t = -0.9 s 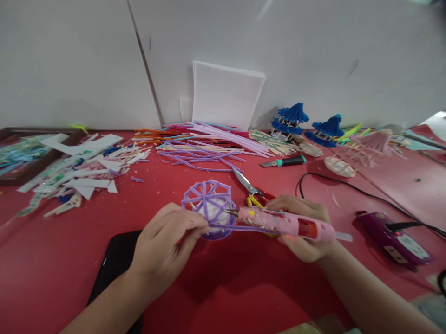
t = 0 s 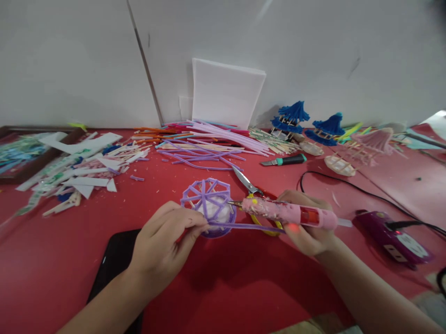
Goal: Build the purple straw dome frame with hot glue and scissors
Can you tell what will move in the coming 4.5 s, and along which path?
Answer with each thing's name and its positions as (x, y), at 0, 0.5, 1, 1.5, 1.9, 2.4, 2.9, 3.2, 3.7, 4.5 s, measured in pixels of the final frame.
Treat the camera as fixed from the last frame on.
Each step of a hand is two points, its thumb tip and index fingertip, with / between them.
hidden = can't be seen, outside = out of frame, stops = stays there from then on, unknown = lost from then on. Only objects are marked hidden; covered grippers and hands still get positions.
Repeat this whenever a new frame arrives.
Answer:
pink hot glue gun: (289, 212) (290, 210) (291, 195) (296, 197) stops
purple straw dome frame: (208, 206) (209, 206) (209, 209) (210, 210) (210, 211) (211, 209) (213, 210) (214, 211) stops
long purple straw: (263, 228) (266, 228) (294, 245) (240, 230) (238, 227) (241, 218) (240, 215) (240, 214) (242, 213) (240, 220)
left hand: (203, 220)/(205, 228) (202, 222)/(207, 228) (205, 224)/(210, 229) (207, 226)/(214, 224) (212, 229)/(217, 228) (213, 228)/(215, 228) (213, 230)/(216, 232) (213, 231)/(216, 232) (214, 233)/(218, 233) (215, 234)/(220, 235)
right hand: (284, 218)/(285, 226) (283, 217)/(288, 224) (313, 199)/(298, 189) (245, 231)/(237, 237) (240, 226)/(239, 235) (244, 216)/(240, 219) (243, 213)/(238, 216) (241, 212)/(238, 215) (242, 212)/(241, 213) (244, 218)/(245, 221)

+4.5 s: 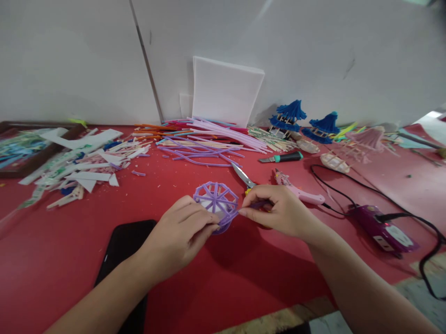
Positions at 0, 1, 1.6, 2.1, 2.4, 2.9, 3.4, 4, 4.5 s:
pink hot glue gun: (292, 188) (292, 188) (292, 188) (292, 188) (292, 188) (292, 188) (292, 188) (290, 191) (276, 202)
purple straw dome frame: (216, 205) (215, 205) (211, 204) (209, 204) (207, 203) (206, 201) (207, 201) (205, 202) (204, 206)
long purple straw: (238, 212) (239, 210) (242, 220) (240, 221) (240, 220) (241, 229) (235, 266) (239, 262) (247, 258)
left hand: (215, 224)/(220, 225) (215, 229)/(219, 226) (212, 225)/(218, 220) (210, 221)/(215, 220) (210, 219)/(215, 219) (209, 217)/(213, 218) (206, 217)/(213, 218) (205, 216)/(211, 218) (201, 213)/(206, 214)
right hand: (242, 210)/(243, 212) (239, 213)/(232, 211) (230, 223)/(223, 223) (226, 223)/(219, 224) (229, 223)/(225, 217) (231, 223)/(233, 231) (220, 242)/(223, 247) (305, 199)/(294, 187) (262, 200)/(258, 194)

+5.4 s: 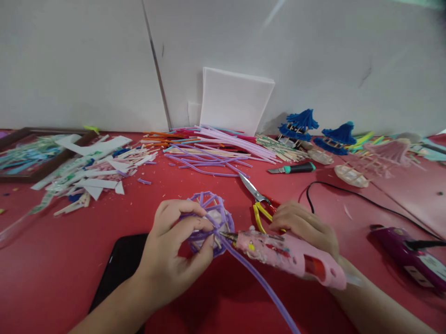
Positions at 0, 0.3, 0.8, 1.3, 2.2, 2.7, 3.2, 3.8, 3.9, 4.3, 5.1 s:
pink hot glue gun: (287, 253) (285, 253) (286, 245) (287, 238) (287, 230) (285, 224) (283, 219) (282, 217) (281, 216) (279, 214) (296, 204)
long purple straw: (261, 278) (259, 279) (254, 276) (259, 278) (254, 278) (253, 279) (253, 279) (251, 280) (250, 281) (250, 283) (256, 291)
left hand: (205, 231)/(211, 230) (206, 231)/(212, 232) (204, 232)/(210, 231) (205, 231)/(209, 230) (204, 235)/(211, 234) (206, 235)/(214, 237) (205, 237)/(213, 237) (206, 238)/(213, 239) (207, 239)/(215, 240) (208, 241)/(214, 242) (213, 242)/(220, 244)
right hand: (281, 227)/(272, 235) (277, 225)/(274, 237) (282, 232)/(280, 235) (280, 232)/(280, 231) (274, 226)/(280, 228) (273, 223)/(280, 229) (273, 220)/(279, 227) (274, 219)/(283, 230) (276, 219)/(283, 229) (276, 218)/(283, 227) (313, 213)/(300, 199)

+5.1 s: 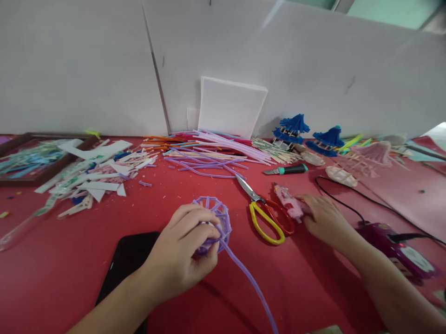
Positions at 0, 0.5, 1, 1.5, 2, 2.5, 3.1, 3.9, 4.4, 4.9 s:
purple straw dome frame: (211, 223) (210, 221) (209, 221) (216, 228) (217, 227) (221, 232) (219, 226) (217, 224) (222, 219) (222, 219)
long purple straw: (252, 279) (255, 278) (241, 227) (242, 230) (245, 229) (240, 234) (237, 235) (240, 232) (248, 231) (249, 230)
left hand: (212, 238)/(219, 239) (213, 233)/(217, 236) (211, 235)/(217, 238) (214, 248)/(222, 253) (217, 250)/(226, 256) (217, 256)/(226, 263) (206, 260)/(223, 247) (212, 246)/(222, 242) (209, 241)/(217, 236) (210, 240)/(219, 237)
right hand: (306, 212)/(294, 199) (242, 271)/(238, 260) (243, 223)/(242, 227) (247, 223)/(240, 227) (252, 221)/(246, 228) (245, 222)/(237, 222) (241, 231)/(239, 233) (239, 235)/(237, 236) (240, 236)/(239, 237) (241, 234)/(241, 236)

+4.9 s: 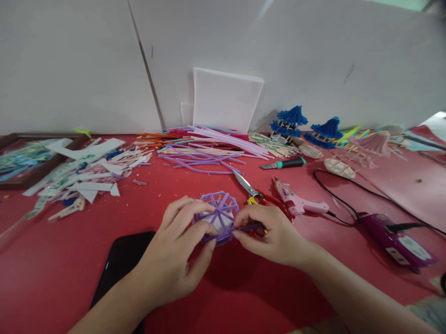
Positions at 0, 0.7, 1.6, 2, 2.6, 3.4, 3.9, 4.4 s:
left hand: (205, 239)/(214, 236) (204, 238)/(214, 238) (205, 240)/(212, 239) (209, 237)/(214, 235) (207, 233)/(211, 237) (207, 235)/(212, 237) (207, 237)/(213, 237) (213, 240)/(222, 229)
right hand: (238, 232)/(237, 234) (237, 231)/(229, 232) (237, 232)/(229, 234) (235, 231)/(229, 232) (235, 230)/(231, 233) (235, 238)/(227, 232) stops

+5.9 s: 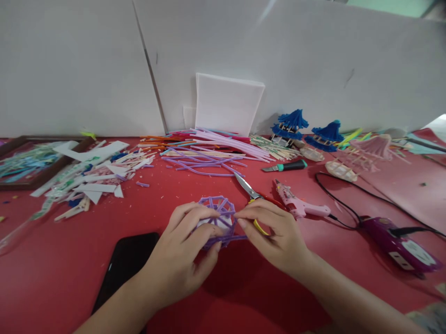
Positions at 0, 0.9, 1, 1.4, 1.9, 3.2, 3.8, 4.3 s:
long purple straw: (241, 238) (243, 238) (246, 238) (256, 240) (256, 241) (256, 241) (246, 242) (245, 243)
right hand: (244, 221)/(234, 222) (245, 221)/(242, 225) (249, 216)/(246, 225) (259, 208)/(263, 228) (250, 203)/(252, 211) (247, 206)/(246, 212) (230, 242)/(224, 236) (229, 238)/(223, 241)

